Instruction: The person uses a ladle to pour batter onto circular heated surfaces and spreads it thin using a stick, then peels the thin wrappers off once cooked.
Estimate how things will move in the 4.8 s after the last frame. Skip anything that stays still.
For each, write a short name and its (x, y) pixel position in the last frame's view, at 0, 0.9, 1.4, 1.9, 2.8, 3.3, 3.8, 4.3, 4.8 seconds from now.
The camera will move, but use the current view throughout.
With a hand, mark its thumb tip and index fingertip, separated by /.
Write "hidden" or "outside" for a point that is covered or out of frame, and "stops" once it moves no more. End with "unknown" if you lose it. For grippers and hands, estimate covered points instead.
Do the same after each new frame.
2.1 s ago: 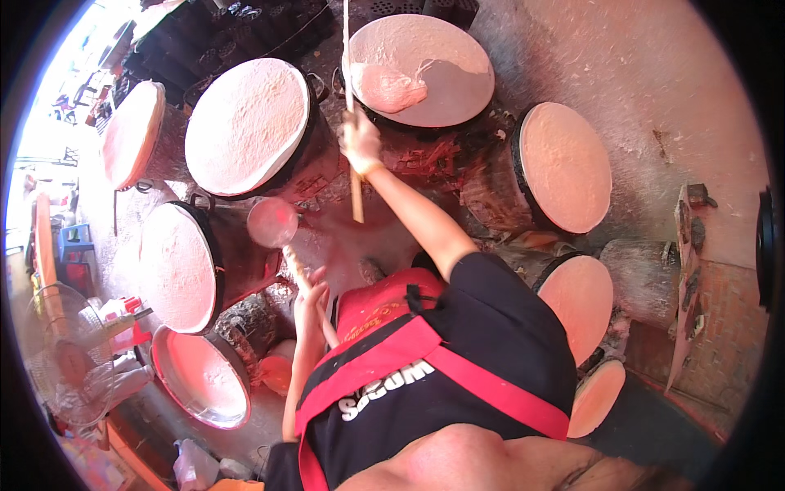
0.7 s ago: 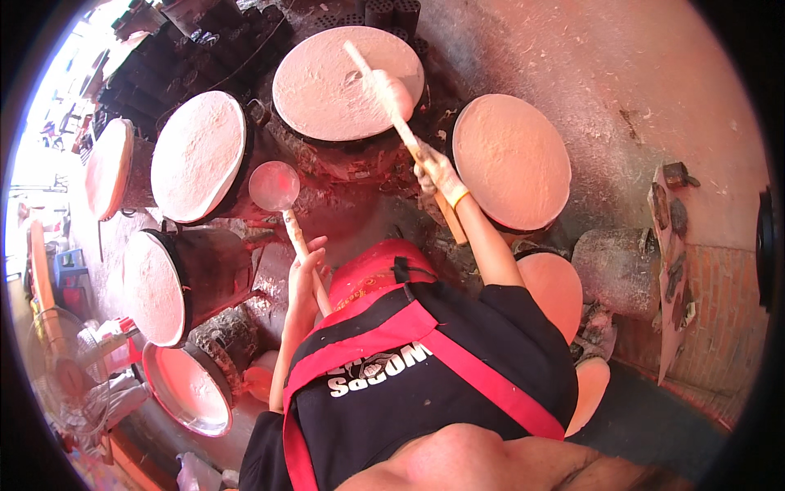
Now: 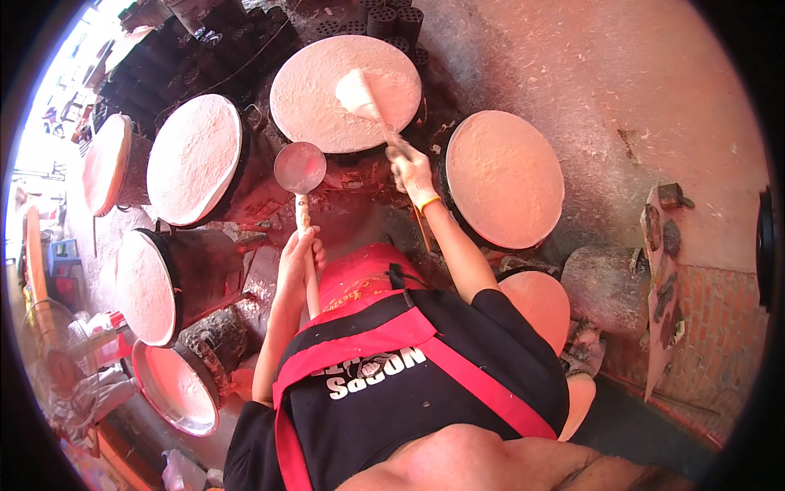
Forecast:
metal ladle with wooden handle: (302, 211) (332, 150) (290, 192) (221, 291) (149, 317) (104, 305) (93, 295) (107, 175) (191, 141)
long flat wooden spreading stick: (395, 150) (391, 158) (376, 170) (269, 178) (101, 66) (138, 100) (150, 104) (143, 138) (254, 139)
thin round wrapper: (194, 160) (194, 160) (194, 160) (194, 160) (110, 143) (107, 161) (114, 171) stops
left hand: (312, 230)/(318, 229) (342, 154)/(342, 153) (297, 191)/(298, 195) (233, 304)/(228, 303) (149, 325)/(154, 316) (106, 310)/(110, 305) (94, 299)/(98, 295) (105, 184)/(107, 187) (199, 145)/(199, 145)
right hand: (390, 149)/(391, 140) (397, 173)/(396, 164) (388, 190)/(389, 177) (293, 204)/(300, 201) (62, 132)/(62, 133) (130, 108)/(132, 111) (135, 100)/(144, 96) (185, 119)/(162, 118) (274, 159)/(269, 143)

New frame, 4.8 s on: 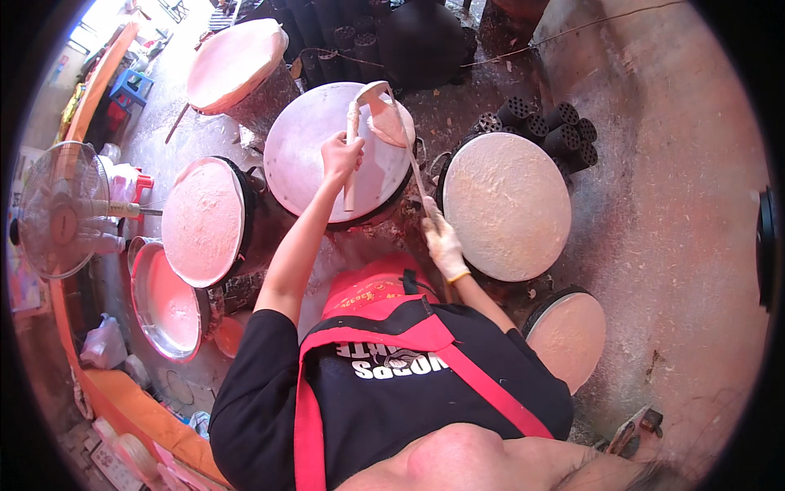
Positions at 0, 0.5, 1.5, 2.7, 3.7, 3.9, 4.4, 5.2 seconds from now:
metal ladle with wooden handle: (353, 129) (300, 141) (264, 282) (288, 327) (229, 329) (231, 337) (244, 323) (285, 295)
long flat wooden spreading stick: (418, 182) (403, 188) (390, 194) (356, 145) (274, 202) (298, 218) (316, 235) (388, 172)
left hand: (361, 142)/(358, 138) (309, 151)/(301, 149) (283, 282)/(281, 286) (308, 325)/(307, 320) (244, 340)/(248, 335) (245, 348)/(250, 343) (258, 335)/(264, 326) (305, 306)/(307, 307)
right hand: (426, 218)/(429, 198) (398, 199)/(405, 185) (382, 176)/(382, 164) (379, 153)/(371, 148) (274, 204)/(271, 205) (294, 217)/(297, 209) (314, 244)/(318, 232) (381, 172)/(389, 163)

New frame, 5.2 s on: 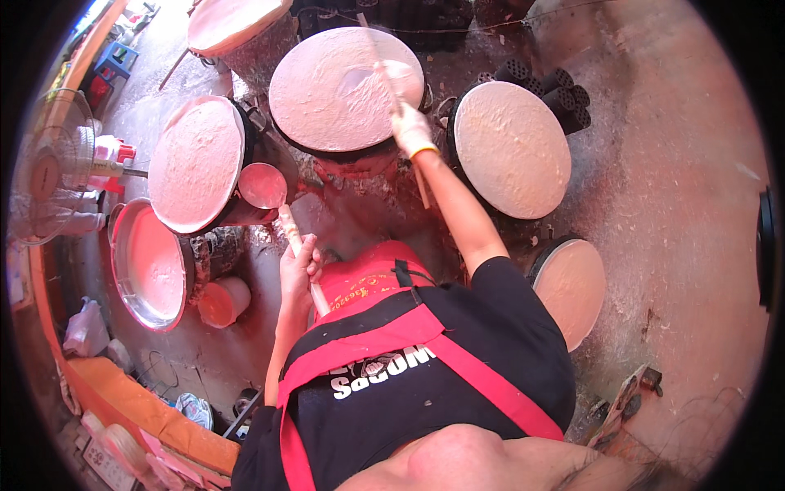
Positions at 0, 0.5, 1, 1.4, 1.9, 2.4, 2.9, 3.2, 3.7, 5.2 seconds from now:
metal ladle with wooden handle: (288, 226) (281, 203) (290, 206) (298, 142) (298, 146) (272, 239) (180, 305) (157, 321) (145, 273) (161, 147)
long flat wooden spreading stick: (396, 110) (357, 134) (406, 119) (407, 155) (424, 124) (372, 169) (203, 192) (182, 234) outside (250, 168)
thin round wrapper: (196, 163) (196, 163) (196, 163) (196, 163) (196, 163) (196, 163) (196, 163) (196, 163) (198, 18) (230, 19)
left hand: (310, 237)/(312, 240) (291, 218)/(293, 220) (299, 221)/(298, 224) (308, 150)/(305, 154) (308, 152)/(302, 158) (275, 242)/(283, 243) (181, 308)/(189, 302) (159, 321)/(164, 317) (145, 276)/(151, 269) (160, 162)/(160, 159)
right hand: (390, 109)/(396, 103) (353, 135)/(353, 126) (405, 119)/(403, 116) (409, 175)/(413, 164) (423, 128)/(419, 124) (391, 194)/(393, 179) (222, 201)/(226, 188) (199, 222)/(198, 212) outside (252, 188)/(253, 170)

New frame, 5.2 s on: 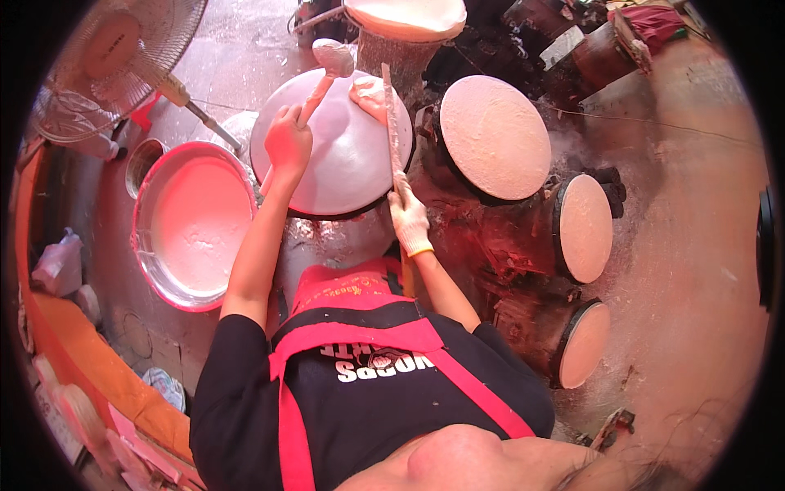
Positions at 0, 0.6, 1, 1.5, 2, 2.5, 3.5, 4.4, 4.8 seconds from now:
metal ladle with wooden handle: (313, 102) (239, 235) (266, 281) (300, 302) (320, 323) (327, 341) (254, 370) (282, 332) (308, 306)
long flat wooden spreading stick: (397, 174) (356, 191) (362, 173) (363, 155) (356, 143) (371, 166) (259, 208) (388, 212) (408, 196)
left hand: (302, 118)/(303, 115) (250, 239)/(255, 243) (282, 273)/(284, 281) (313, 289)/(315, 286) (335, 310)/(326, 302) (344, 330)/(335, 323) (274, 372)/(268, 362) (306, 336)/(303, 324) (335, 307)/(327, 294)
right hand: (394, 195)/(398, 177) (351, 178)/(352, 161) (362, 170)/(360, 157) (368, 152)/(359, 144) (367, 139)/(356, 136) (396, 165)/(382, 164) (257, 190)/(258, 182) (394, 220)/(389, 210) (424, 207)/(415, 198)

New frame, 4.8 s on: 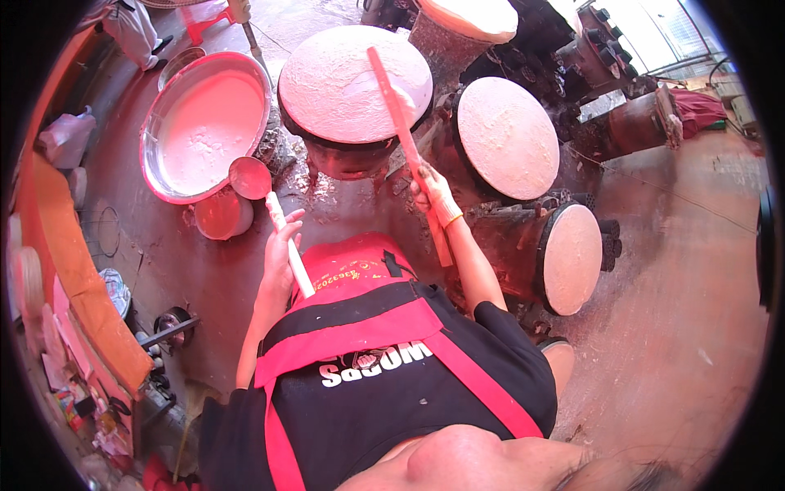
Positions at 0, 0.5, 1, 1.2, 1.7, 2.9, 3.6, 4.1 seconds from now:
metal ladle with wooden handle: (275, 214) (293, 209) (287, 192) (293, 192) (308, 186) (279, 163) (467, 146) (480, 139)
long flat wooden spreading stick: (410, 153) (428, 119) (374, 137) (420, 142) (396, 154) (356, 179) (531, 176) (454, 290)
left hand: (300, 224)/(298, 212) (319, 217)/(315, 206) (300, 202)/(298, 202) (304, 204)/(301, 205) (319, 191)/(316, 195) (287, 164)/(283, 169) (458, 146)/(472, 158) (474, 140)/(479, 150)
right hand: (421, 168)/(416, 159) (434, 121)/(428, 115) (374, 142)/(372, 134) (417, 147)/(420, 138) (403, 164)/(400, 152) (363, 209)/(369, 197) (519, 191)/(514, 194) (447, 312)/(434, 318)

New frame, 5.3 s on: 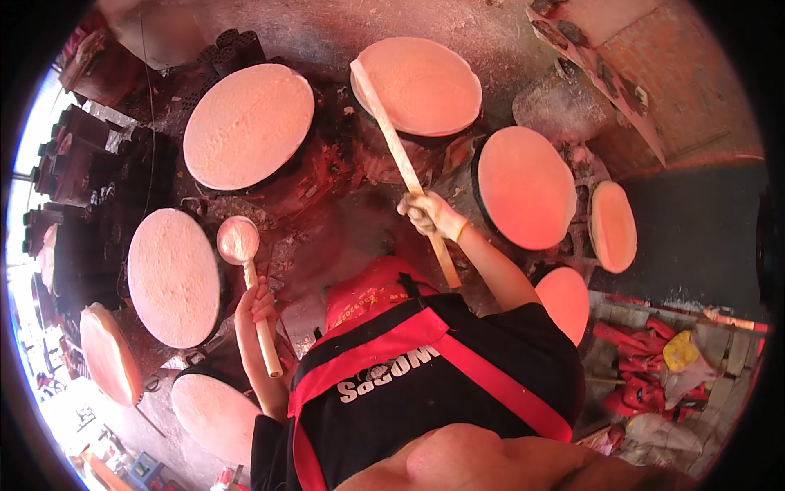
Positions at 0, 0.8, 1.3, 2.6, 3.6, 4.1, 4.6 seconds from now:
metal ladle with wooden handle: (251, 282) (307, 160) (354, 156) (292, 465) outside outside (284, 430)
long flat wooden spreading stick: (407, 174) (432, 79) (676, 195) (285, 393) (271, 454) (258, 489) (309, 313)
thin round wrapper: (417, 86) (436, 53) (642, 133) hidden hidden hidden (611, 318)
left hand: (251, 288)/(262, 278) (310, 162)/(316, 161) (365, 138)/(376, 139) (313, 465)/(301, 465) outside outside (290, 440)/(296, 437)
right hand: (409, 198)/(408, 211) (435, 64)/(438, 72) (672, 187)/(670, 181) (312, 386)/(309, 384) (277, 426)/(262, 442) (262, 459)/(252, 478) (367, 323)/(361, 325)

